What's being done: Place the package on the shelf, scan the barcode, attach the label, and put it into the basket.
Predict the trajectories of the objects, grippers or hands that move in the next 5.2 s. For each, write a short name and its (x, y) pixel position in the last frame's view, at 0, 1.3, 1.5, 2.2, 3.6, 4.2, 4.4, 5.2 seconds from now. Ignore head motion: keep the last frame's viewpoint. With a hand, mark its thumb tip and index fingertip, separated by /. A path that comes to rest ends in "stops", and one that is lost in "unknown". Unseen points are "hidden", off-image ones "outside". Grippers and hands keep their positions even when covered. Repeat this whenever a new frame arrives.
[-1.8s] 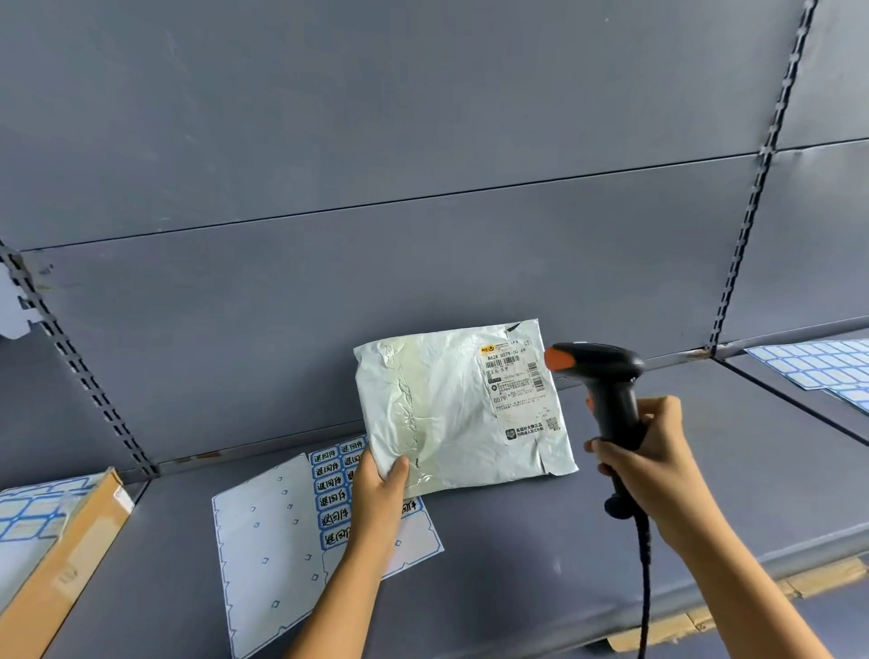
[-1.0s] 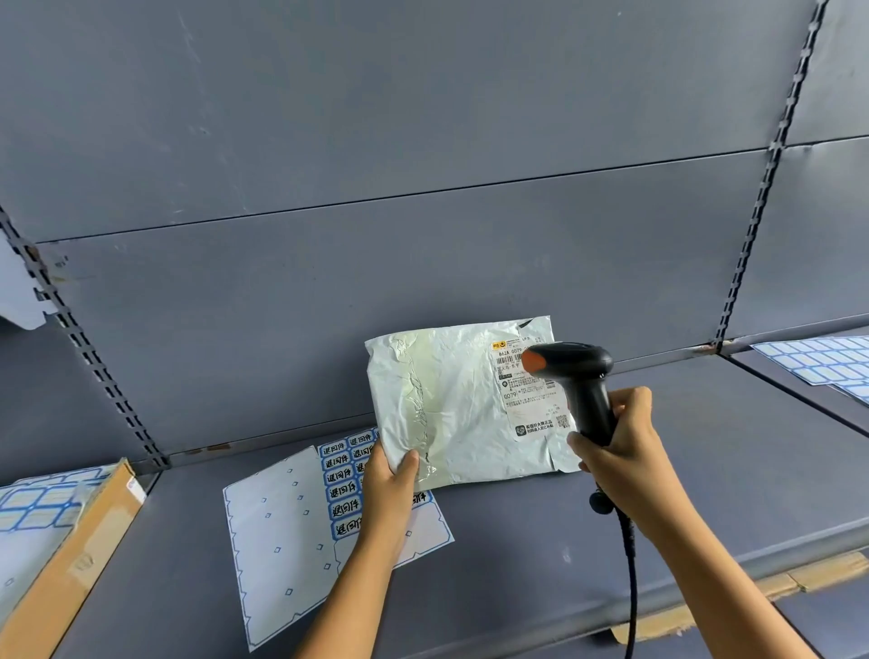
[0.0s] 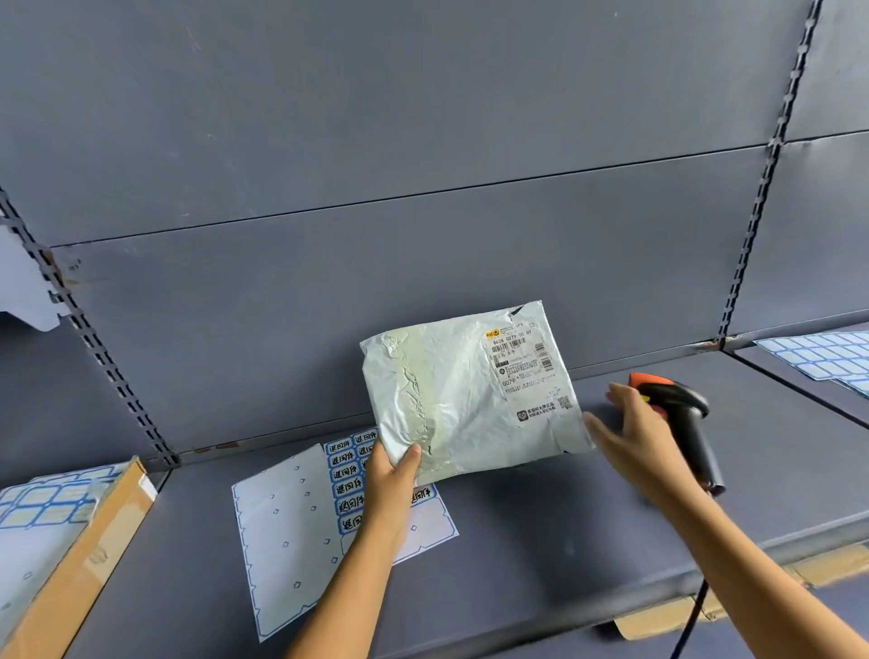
pale plastic mailer bag: (474, 393) (525, 450) stops
sheet of blue-bordered printed labels: (367, 489) (367, 489) (367, 489) (367, 464) (368, 487) (374, 490) (374, 492) (358, 500)
small blue-bordered sticker: (424, 493) (424, 493) (424, 493) (399, 477) hidden (384, 481) (379, 479) (492, 450)
left hand: (417, 446)/(413, 425) (417, 502)/(401, 457) (417, 505)/(409, 480) (406, 485)/(396, 472) (386, 488)/(390, 497) (370, 486)/(375, 493) (365, 485)/(370, 492) (423, 454)/(416, 460)
right hand: (585, 415)/(606, 393) (434, 490)/(434, 484) (435, 491)/(437, 497) (412, 482)/(425, 469) (412, 500)/(395, 476) (415, 503)/(400, 477) (414, 503)/(399, 479) (431, 447)/(436, 469)

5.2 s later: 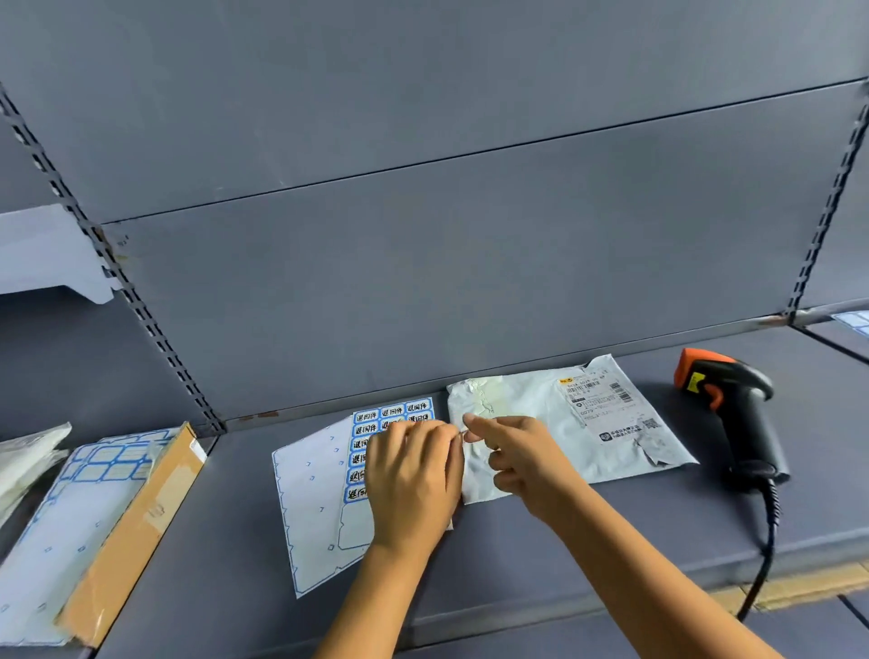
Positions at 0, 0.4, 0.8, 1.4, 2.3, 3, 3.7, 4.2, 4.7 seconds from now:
pale plastic mailer bag: (565, 427) (565, 427) (565, 427) (565, 427) (560, 429) (546, 444) outside hidden hidden
small blue-bordered sticker: (528, 426) (587, 414) (663, 428) (665, 438) hidden (649, 460) outside hidden hidden
left hand: (454, 427)/(448, 433) (539, 458)/(539, 452) (635, 477)/(625, 456) (648, 476)/(641, 446) (658, 486)/(654, 437) (557, 460)/(561, 430) (663, 611)/(697, 605) outside unknown
right hand: (462, 420)/(467, 443) (600, 413)/(599, 425) (691, 407)/(685, 421) (684, 417)/(692, 431) (659, 444)/(656, 438) (616, 432)/(595, 418) outside unknown

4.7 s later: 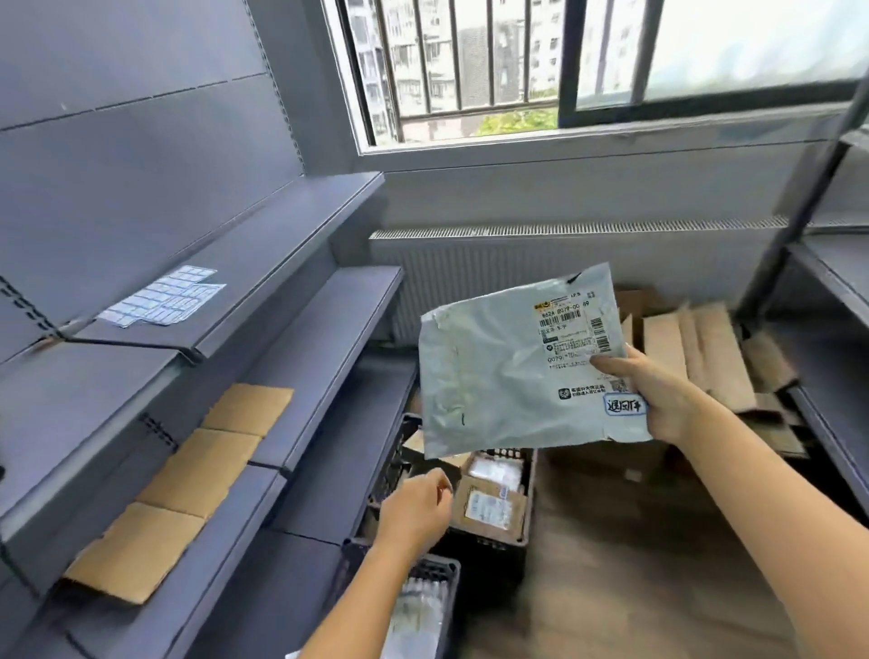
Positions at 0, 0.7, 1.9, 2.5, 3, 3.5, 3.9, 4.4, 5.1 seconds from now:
pale plastic mailer bag: (527, 367) (573, 294) (394, 332) (420, 439) (432, 479) stops
small blue-bordered sticker: (625, 405) (641, 315) (439, 283) (438, 383) (449, 435) (450, 437) (450, 437) hidden hidden
left hand: (443, 482)/(445, 487) (496, 370)/(507, 376) (404, 363)/(392, 367) (433, 458)/(421, 463) (438, 500)/(427, 503) (438, 508)/(429, 521) (427, 553)/(422, 560) outside outside
right hand: (585, 362)/(574, 345) (620, 279)/(611, 263) (412, 288)/(403, 287) (441, 373)/(438, 375) (475, 437)/(474, 437) (468, 444)/(467, 447) (437, 479)/(439, 482) (393, 595)/(390, 601) (367, 644)/(363, 652)

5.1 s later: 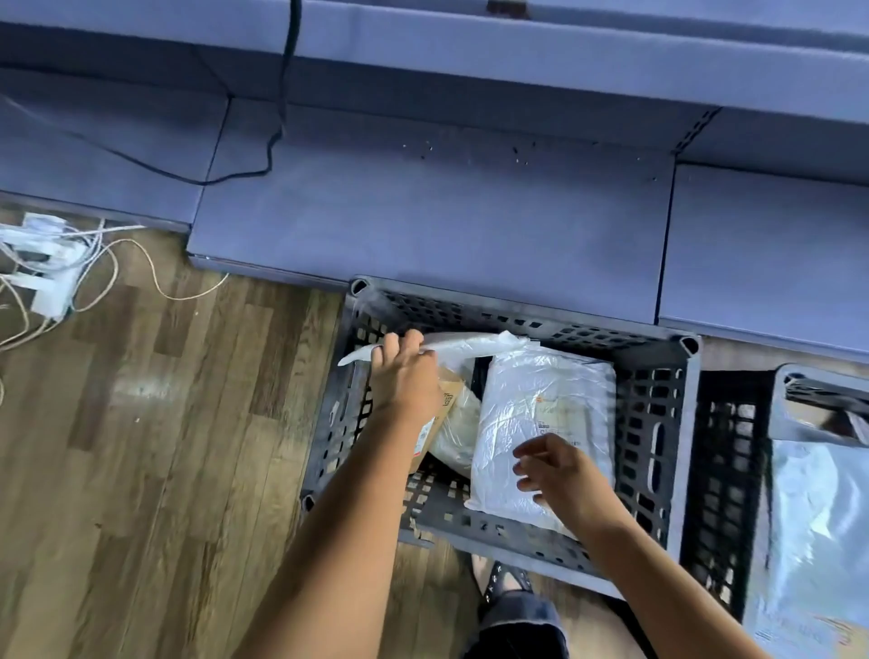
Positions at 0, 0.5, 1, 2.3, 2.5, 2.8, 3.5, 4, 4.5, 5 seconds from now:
white bubble mailer: (448, 347) (467, 336) hidden hidden hidden hidden hidden hidden hidden hidden
left hand: (424, 373)/(431, 356) (387, 364)/(403, 369) unknown
right hand: (523, 461)/(511, 459) (553, 484)/(567, 436) unknown

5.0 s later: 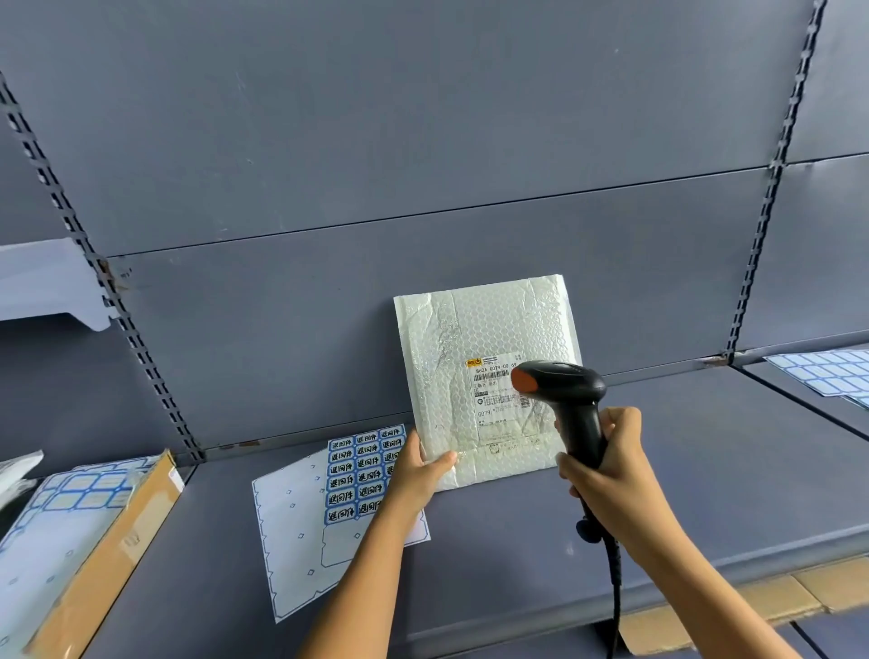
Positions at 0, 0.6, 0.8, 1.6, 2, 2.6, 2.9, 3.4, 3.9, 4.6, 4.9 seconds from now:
black and orange barcode scanner: (577, 421) (685, 436) (683, 435) (681, 428) stops
white bubble mailer: (490, 380) (495, 381) (495, 382) (527, 417) (538, 457) (546, 465) stops
sheet of blue-bordered printed labels: (367, 493) (367, 493) (367, 493) (367, 493) (367, 493) (367, 493) (377, 489) (383, 479) (385, 486) (381, 493) (376, 495)
left hand: (459, 449)/(436, 426) (454, 452)/(443, 428) (454, 451)/(442, 429) (455, 451)/(457, 470) (353, 471)/(364, 470) (393, 509)/(368, 469) (394, 510)/(369, 470) (398, 515)/(376, 469) (378, 509)/(376, 501) (375, 503)/(372, 511) (369, 505)/(369, 514)
right hand: (563, 458)/(589, 436) (669, 436)/(667, 446) (663, 433)/(684, 451) (592, 434)/(589, 415) (599, 470)/(601, 453) (412, 497)/(412, 466) (397, 491)/(403, 472) (390, 517)/(387, 494) (380, 510)/(396, 487) (382, 510)/(393, 495) (377, 514)/(402, 486)

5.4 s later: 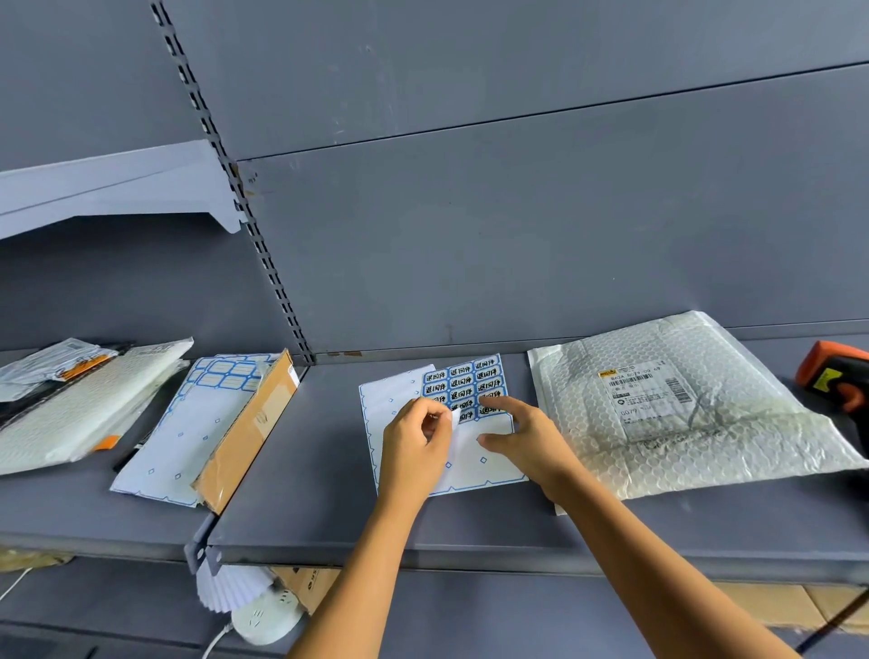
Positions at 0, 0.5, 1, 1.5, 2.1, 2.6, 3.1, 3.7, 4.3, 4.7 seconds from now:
white bubble mailer: (671, 405) (671, 405) (671, 405) (671, 405) (671, 405) (671, 405) (671, 405) (671, 405) (689, 420) (736, 402)
small blue-bordered sticker: (455, 417) (446, 418) (461, 417) (505, 392) (561, 359) (752, 377) (739, 400) (734, 406) (777, 395) (834, 389)
left hand: (444, 415)/(448, 422) (430, 408)/(435, 416) (448, 406)/(447, 419) (514, 384)/(509, 389) (550, 402)/(547, 405) (701, 427)/(695, 408) (741, 421)/(733, 381) (743, 422)/(742, 391) (701, 401)/(701, 391) (656, 375)/(659, 372)
right hand: (481, 437)/(477, 395) (483, 441)/(479, 404) (481, 405)/(479, 416) (519, 385)/(528, 396) (581, 368)/(582, 372) (780, 375)/(772, 392) (759, 402)/(765, 418) (769, 417)/(761, 428) (748, 439)/(732, 420) (800, 438)/(791, 402)

